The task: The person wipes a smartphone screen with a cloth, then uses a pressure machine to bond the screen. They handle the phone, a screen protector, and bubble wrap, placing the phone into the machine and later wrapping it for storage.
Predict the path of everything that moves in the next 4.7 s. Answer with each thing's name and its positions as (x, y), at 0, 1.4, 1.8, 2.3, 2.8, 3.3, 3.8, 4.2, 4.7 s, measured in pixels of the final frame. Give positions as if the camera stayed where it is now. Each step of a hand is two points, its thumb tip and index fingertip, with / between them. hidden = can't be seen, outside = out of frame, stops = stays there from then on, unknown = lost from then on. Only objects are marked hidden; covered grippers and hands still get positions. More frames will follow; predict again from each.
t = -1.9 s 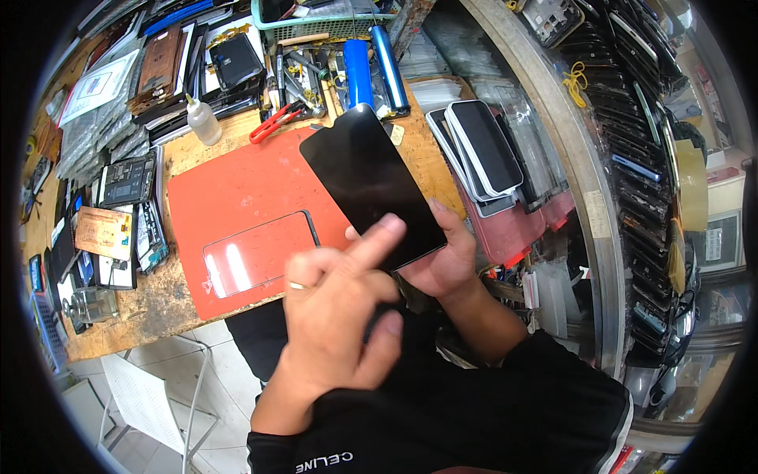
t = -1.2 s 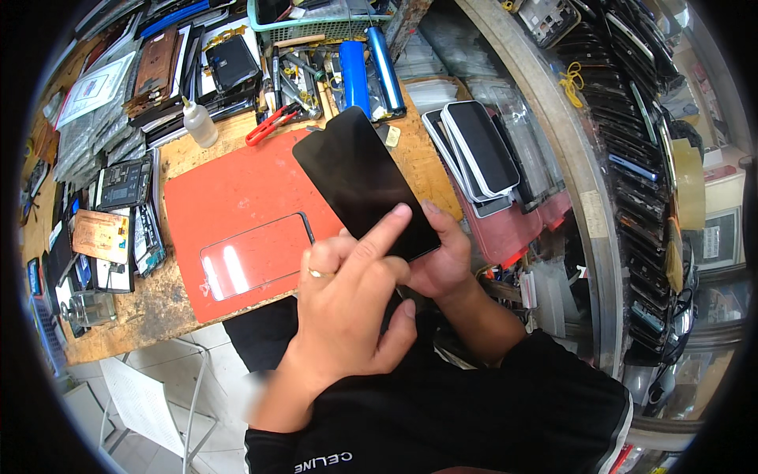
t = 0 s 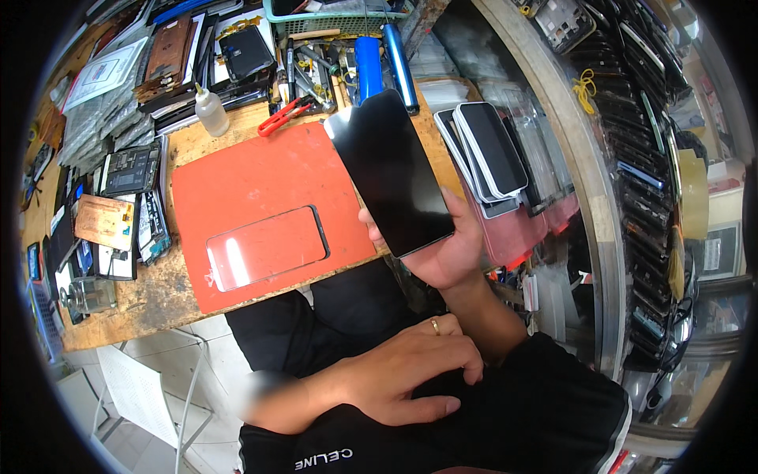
phone display panel: (390, 173) (387, 171) (388, 171) (388, 169) (323, 161) (268, 250) stops
left hand: (452, 407)/(468, 381) (418, 382)/(428, 358) (406, 344)/(407, 315) (414, 348)/(416, 327) (328, 334)/(325, 324) (264, 318)/(249, 294) (267, 312)/(255, 285) stops
right hand: (448, 186)/(384, 176) (449, 184)/(383, 169) (447, 185)/(382, 172) (449, 185)/(382, 177) (375, 220)/(366, 149) (321, 264)/(283, 216) (325, 263)/(291, 219) (324, 263)/(290, 221) unknown

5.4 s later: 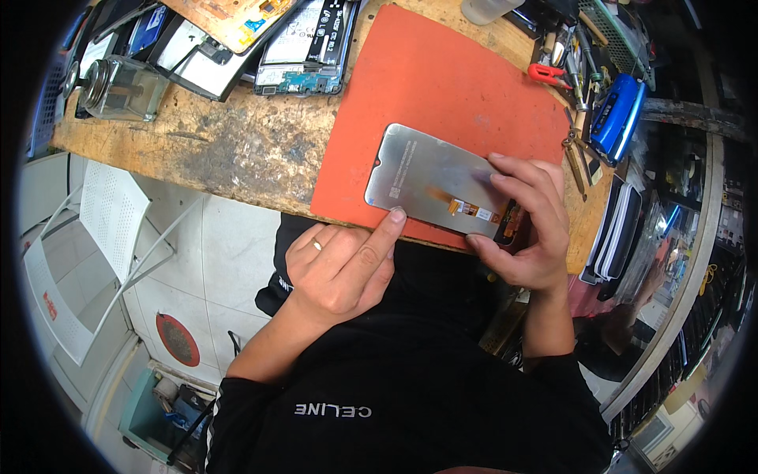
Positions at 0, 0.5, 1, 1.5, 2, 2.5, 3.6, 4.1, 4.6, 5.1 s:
phone display panel: (438, 182) (439, 187) (441, 194) (437, 197) (433, 195) (430, 192) (419, 197) (429, 186) stops
left hand: (371, 239)/(398, 208) (343, 233)/(355, 201) (344, 237)/(362, 203) (320, 228)/(328, 185) (319, 177)/(327, 132) (346, 207)/(362, 137) (343, 202)/(361, 128) (314, 187)/(365, 110) (305, 177)/(357, 104) (311, 181)/(357, 110)
right hand: (475, 234)/(494, 178) (476, 235)/(493, 179) (475, 240)/(492, 179) (473, 241)/(488, 178) (475, 241)/(489, 177) (474, 243)/(485, 178) (471, 248)/(484, 178) (488, 246)/(508, 171) (496, 239)/(511, 175) (497, 235)/(513, 180)

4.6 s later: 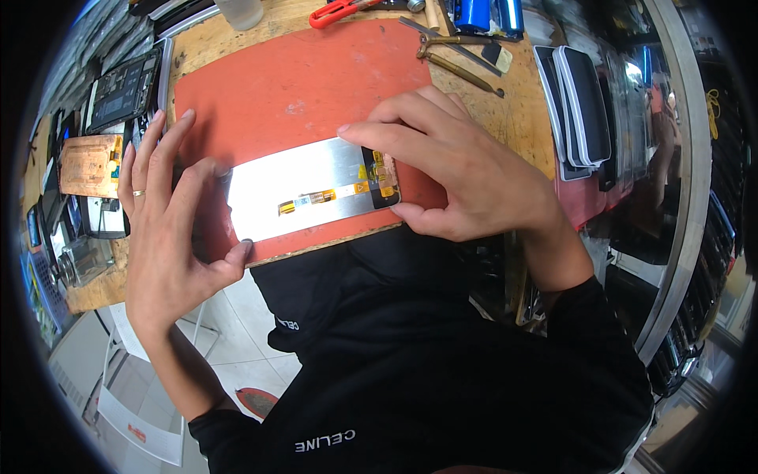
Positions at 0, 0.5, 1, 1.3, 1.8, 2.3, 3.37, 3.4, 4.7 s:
phone display panel: (313, 186) (311, 189) (310, 191) (307, 191) (306, 189) (315, 183) (167, 53) (137, 56) hidden
left hand: (214, 244)/(204, 172) (219, 245)/(207, 177) (216, 248)/(203, 178) (211, 250)/(201, 171) (233, 252)/(209, 163) (327, 237)/(328, 118) unknown
right hand: (407, 200)/(356, 137) (402, 195)/(364, 139) (402, 196)/(378, 144) (403, 193)/(386, 152) (438, 171)/(416, 105) (518, 140)/(522, 99) outside/(144, 64) outside/(115, 68) unknown

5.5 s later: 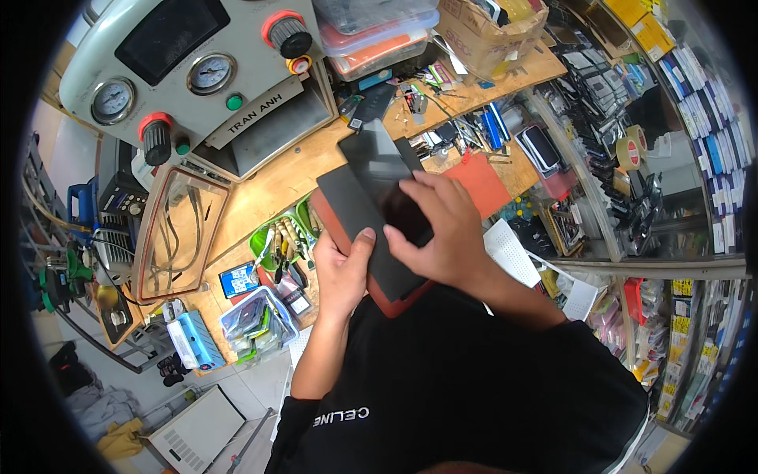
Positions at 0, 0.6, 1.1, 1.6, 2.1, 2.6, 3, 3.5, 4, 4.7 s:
phone display panel: (385, 180) (318, 189) (309, 153) hidden hidden hidden hidden hidden hidden hidden
stack of black and red rubber pads: (370, 231) (320, 198) (313, 166) (277, 143) (275, 140) (271, 136) (271, 136) hidden hidden hidden
transparent machine door: (181, 233) (181, 233) (181, 233) (181, 233) (181, 233) (154, 231) (203, 217) (299, 117) (275, 133) (264, 138)
left hand: (366, 232)/(363, 220) (280, 210)/(288, 196) (269, 170)/(278, 165) (298, 202)/(271, 175) (282, 176)/(265, 157) (214, 200)/(192, 183) (235, 254)/(201, 252) (356, 286)/(341, 275) (307, 318)/(305, 310) (325, 276)/(325, 269)
right hand: (396, 226)/(409, 179) (376, 228)/(386, 162) (370, 200)/(373, 142) (318, 133)/(324, 119) (313, 129)/(309, 114) (349, 168)/(349, 150) (442, 174)/(442, 168) (365, 135)/(362, 127) (349, 132)/(347, 119) (343, 139)/(343, 123)

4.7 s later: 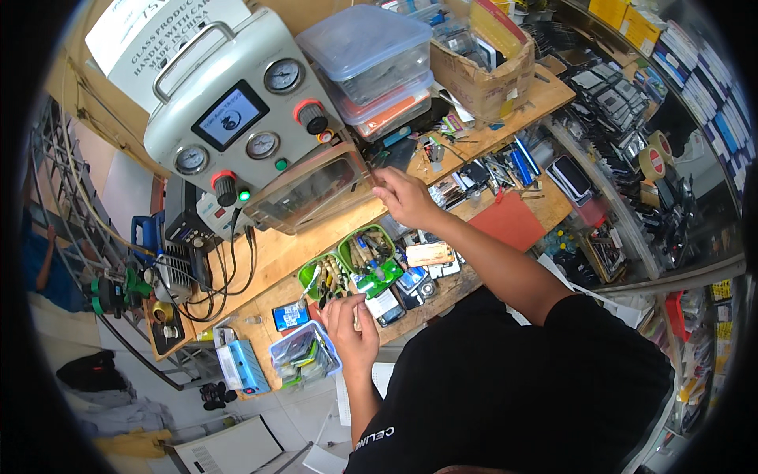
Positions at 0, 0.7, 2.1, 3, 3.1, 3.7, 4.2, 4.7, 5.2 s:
smartphone with green wallpaper: (379, 278) (379, 278) (379, 278) (379, 278) (379, 278) (379, 278) (379, 278) (377, 280) (371, 336)
left hand: (361, 305)/(362, 299) (308, 340)/(307, 333) (280, 189)/(268, 168) (327, 261)/(317, 250) (323, 308)/(317, 302) (362, 321)/(362, 319) (395, 291)/(376, 266) (389, 292)/(370, 280) (396, 346)/(385, 327)
right hand: (376, 189)/(376, 175) (382, 182)/(381, 168) (381, 190)/(380, 177) (379, 187)/(379, 175) (379, 186)/(381, 172) (385, 181)/(389, 178) (385, 187)/(385, 184) (384, 193)/(384, 188) (410, 326)/(408, 323)

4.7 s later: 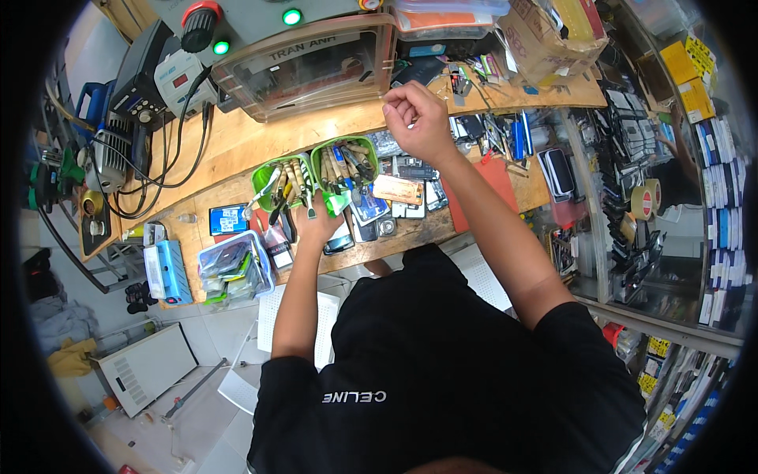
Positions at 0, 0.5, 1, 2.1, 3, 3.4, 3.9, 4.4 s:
smartphone with green wallpaper: (335, 201) (324, 274) (330, 284) (320, 283) (325, 312) (317, 310) (299, 285) (317, 276)
left hand: (342, 218)/(324, 199) (347, 287)/(336, 259) (334, 278)/(325, 241) (296, 246)/(347, 228) (343, 254)/(386, 281) (301, 232)/(374, 248) (255, 258)/(326, 238) (303, 275)/(301, 262)
right hand: (387, 106)/(389, 101) (371, 268)/(367, 263) (363, 259)/(353, 241) (368, 284)/(348, 238) (407, 280)/(351, 253) (412, 278)/(366, 240) (394, 271)/(364, 225) (359, 137)/(368, 84)

